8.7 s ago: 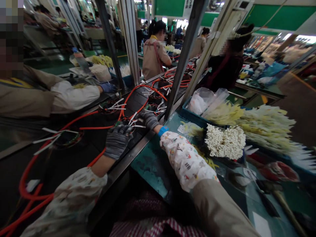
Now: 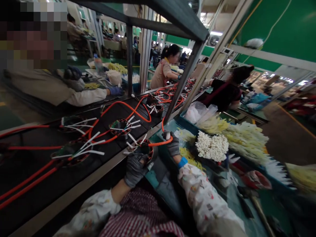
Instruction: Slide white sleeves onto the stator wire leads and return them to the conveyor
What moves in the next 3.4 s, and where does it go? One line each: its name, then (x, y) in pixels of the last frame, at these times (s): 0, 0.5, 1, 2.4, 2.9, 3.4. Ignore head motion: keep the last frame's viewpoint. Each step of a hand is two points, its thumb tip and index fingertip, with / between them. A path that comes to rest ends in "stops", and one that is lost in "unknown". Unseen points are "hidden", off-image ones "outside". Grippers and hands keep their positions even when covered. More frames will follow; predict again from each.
wound stator with orange cable and white sleeves: (144, 151) (156, 136) (168, 152) (169, 151) (171, 154) (172, 154)
left hand: (150, 160)/(148, 156) (154, 146)/(153, 144) (166, 162)/(165, 159) (174, 147)/(178, 145) (167, 168)/(172, 162) (177, 159)/(175, 160)

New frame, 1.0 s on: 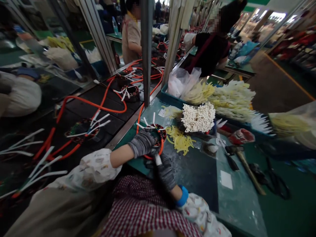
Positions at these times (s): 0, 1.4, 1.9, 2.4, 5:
left hand: (154, 147)/(153, 143) (158, 130)/(163, 126) (155, 153)/(159, 146) (160, 145)/(160, 145) (153, 128)/(155, 128)

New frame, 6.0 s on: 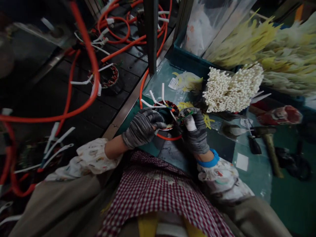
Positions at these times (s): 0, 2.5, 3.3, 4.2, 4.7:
wound stator with orange cable and white sleeves: (166, 117) (170, 128) (176, 127) (179, 127) (178, 125)
left hand: (157, 126)/(165, 127) (166, 142)/(158, 122) (182, 143)/(176, 124) (183, 141)/(182, 118) (180, 138)/(178, 116)
right hand: (182, 117)/(179, 113) (174, 146)/(170, 141) (177, 137)/(184, 122) (180, 137)/(195, 122) (181, 138)/(190, 126)

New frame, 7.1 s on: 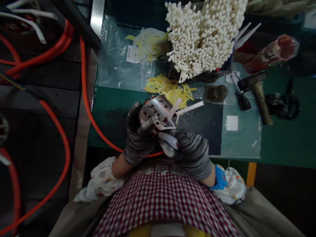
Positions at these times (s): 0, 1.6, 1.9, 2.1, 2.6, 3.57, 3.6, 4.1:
wound stator with orange cable and white sleeves: hidden (140, 109) (137, 102) (136, 102) (133, 101) (133, 100) (133, 99) (121, 107)
small white pointed tool: (168, 139) (224, 81) (224, 93) stops
right hand: (161, 140)/(161, 135) (224, 89)/(235, 73) (220, 104)/(252, 85) (173, 122)/(171, 109) (154, 126)/(150, 120) (155, 128)/(157, 110) (154, 129)/(157, 112) (145, 148)/(143, 144)

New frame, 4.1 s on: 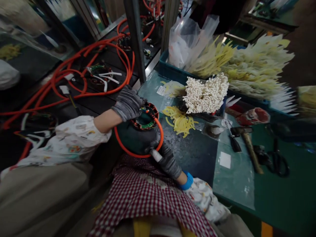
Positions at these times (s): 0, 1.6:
wound stator with orange cable and white sleeves: (145, 117) outside
left hand: (139, 110)/(142, 104) outside
right hand: (151, 150)/(149, 148) (111, 133)/(107, 130)

